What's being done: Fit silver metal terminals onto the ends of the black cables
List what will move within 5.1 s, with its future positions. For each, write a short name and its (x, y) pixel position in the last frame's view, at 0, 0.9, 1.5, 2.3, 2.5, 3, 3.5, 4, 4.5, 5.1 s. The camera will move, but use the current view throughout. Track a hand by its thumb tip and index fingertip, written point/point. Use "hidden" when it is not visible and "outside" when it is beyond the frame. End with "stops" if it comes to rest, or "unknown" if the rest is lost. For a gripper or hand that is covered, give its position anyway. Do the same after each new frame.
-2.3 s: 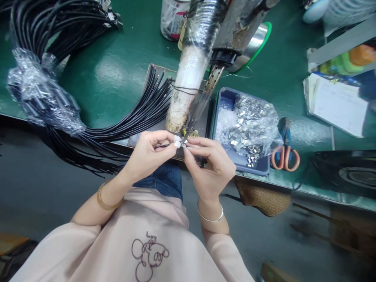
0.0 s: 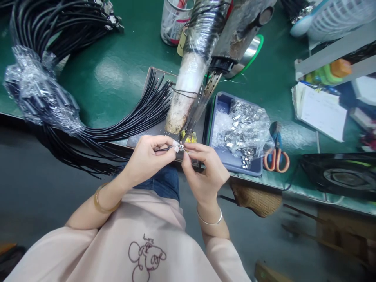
thin silver solder wire: hidden hidden hidden hidden hidden hidden hidden (225, 112) (210, 122) (194, 139)
black cable: (162, 150) (163, 149) (164, 155) (162, 151) (164, 150) (164, 150) (165, 163) (153, 166) (158, 156) (164, 160)
silver metal terminal: (181, 147) (182, 146) (181, 157) (182, 149) (182, 147) (182, 149) (180, 160) (171, 173) hidden hidden
silver metal terminal: hidden hidden hidden hidden hidden hidden hidden hidden (218, 150) (183, 155)
left hand: (177, 150)/(180, 156) (177, 150)/(181, 155) (177, 163)/(175, 167) (177, 151)/(176, 156) (179, 150)/(178, 152) (178, 151)/(178, 155) (176, 160)/(178, 167) (172, 178)/(167, 177) (176, 159)/(171, 164) (174, 159)/(171, 167)
right hand: (184, 153)/(184, 158) (184, 153)/(186, 162) (185, 159)/(185, 166) (184, 154)/(182, 160) (184, 151)/(183, 156) (182, 155)/(181, 162) (185, 162)/(181, 160) (227, 150)/(224, 156) (222, 153)/(225, 160) (186, 158)/(186, 157)

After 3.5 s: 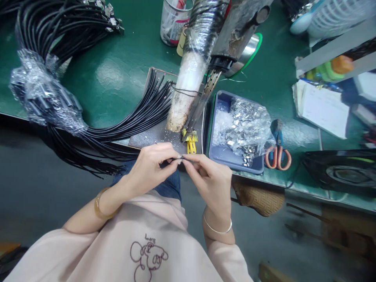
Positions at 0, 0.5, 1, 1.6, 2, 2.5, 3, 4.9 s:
thin silver solder wire: hidden (226, 110) (211, 120) (195, 137) (196, 143) (195, 141) hidden hidden
black cable: (167, 161) (154, 164) (159, 155) (165, 159) (164, 163) (161, 153) (164, 146) hidden
silver metal terminal: (181, 158) (173, 171) hidden hidden hidden hidden hidden hidden
silver metal terminal: hidden hidden (219, 148) (184, 153) (181, 159) (182, 153) (184, 143) hidden
left hand: (178, 159)/(179, 165) (174, 176)/(169, 175) (177, 157)/(173, 163) (175, 157)/(172, 165) (178, 160)/(176, 165) (181, 155)/(178, 158) (180, 146)/(180, 148) (171, 172)/(173, 172)
right hand: (186, 160)/(182, 159) (228, 148)/(225, 154) (223, 151)/(226, 158) (187, 156)/(187, 155) (187, 159)/(183, 159) (186, 160)/(183, 164) (187, 150)/(186, 155) unknown

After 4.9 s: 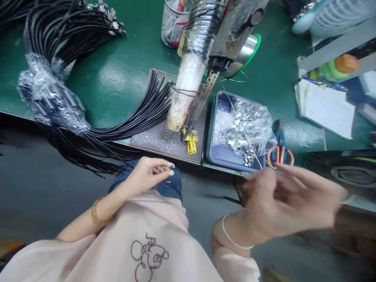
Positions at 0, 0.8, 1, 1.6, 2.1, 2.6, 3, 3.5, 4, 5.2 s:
thin silver solder wire: hidden (228, 104) (229, 104) (232, 99) (192, 140) (192, 137) (191, 137) (197, 143) hidden hidden
black cable: hidden (161, 133) (162, 132) (165, 161) (165, 159) (164, 156) (166, 162) (161, 152) (164, 149) (165, 143)
silver metal terminal: hidden hidden (240, 151) (249, 154) (188, 153) (182, 154) (183, 158) (179, 153) (183, 148) (184, 142)
left hand: (171, 171)/(173, 172) (154, 136)/(156, 143) (153, 133)/(159, 138) (172, 163)/(170, 168) (180, 163)/(179, 167) (180, 157)/(178, 162) (178, 157)/(180, 166) (179, 155)/(178, 157) (180, 151)/(179, 154) (179, 145)/(181, 147)

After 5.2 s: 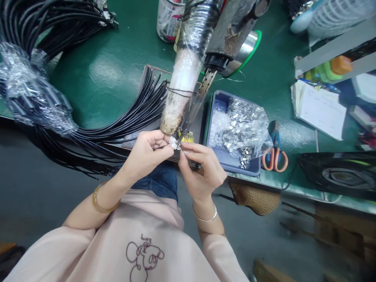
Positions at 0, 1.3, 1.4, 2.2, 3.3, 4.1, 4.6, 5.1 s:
black cable: (159, 146) (160, 148) (160, 148) (160, 152) (159, 150) (156, 159) (157, 150) (156, 150)
silver metal terminal: (179, 146) (177, 147) (177, 147) (178, 151) (176, 149) (176, 156) (177, 146) (175, 147)
left hand: (173, 148)/(176, 150) (171, 152)/(173, 153) (171, 151)/(173, 152) (172, 153)/(173, 157) (171, 152)/(173, 155) (171, 159)/(175, 163) (172, 150)/(175, 152) (170, 149)/(174, 153)

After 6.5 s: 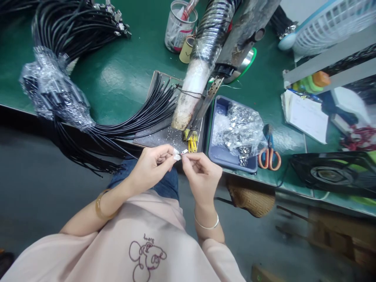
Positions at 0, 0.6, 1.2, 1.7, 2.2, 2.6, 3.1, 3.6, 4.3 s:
thin silver solder wire: hidden (222, 103) (199, 132) (198, 133) (200, 135) (198, 141) (199, 140) hidden hidden
black cable: (163, 159) (168, 174) (167, 157) (170, 157) (168, 158) (168, 159) (167, 154) (169, 144) (170, 147)
silver metal terminal: hidden (219, 145) (191, 151) (188, 151) (188, 152) (185, 155) (187, 152) (187, 140) (188, 144)
left hand: (178, 157)/(176, 164) (178, 179)/(174, 188) (180, 155)/(178, 156) (179, 156)/(176, 163) (179, 156)/(183, 157) (178, 155)/(186, 158) (181, 153)/(183, 156) (181, 143)/(186, 145) (183, 148)/(186, 149)
right hand: (184, 156)/(179, 161) (218, 144)/(220, 150) (193, 153)/(189, 153) (191, 151)/(186, 160) (191, 154)/(188, 158) (186, 157)/(184, 162) (200, 155)/(203, 153) (190, 147)/(190, 151) (190, 150)/(190, 155)

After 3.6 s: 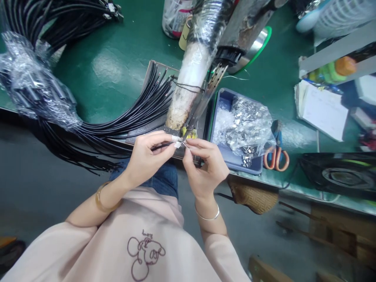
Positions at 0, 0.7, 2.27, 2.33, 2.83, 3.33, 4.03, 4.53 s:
black cable: hidden hidden hidden hidden hidden hidden (153, 125) (152, 154)
left hand: (176, 144)/(181, 146) (178, 149)/(181, 150) (178, 145)/(181, 146) (178, 145)/(181, 146) (176, 149)/(179, 151) (162, 178)/(159, 184) (144, 132)/(147, 128) (137, 162)/(133, 162)
right hand: (186, 149)/(186, 153) (186, 152)/(186, 158) (185, 148)/(185, 152) (185, 148)/(185, 152) (183, 153)/(185, 159) (251, 186)/(252, 173) (242, 141)/(242, 142) (247, 152)/(251, 157)

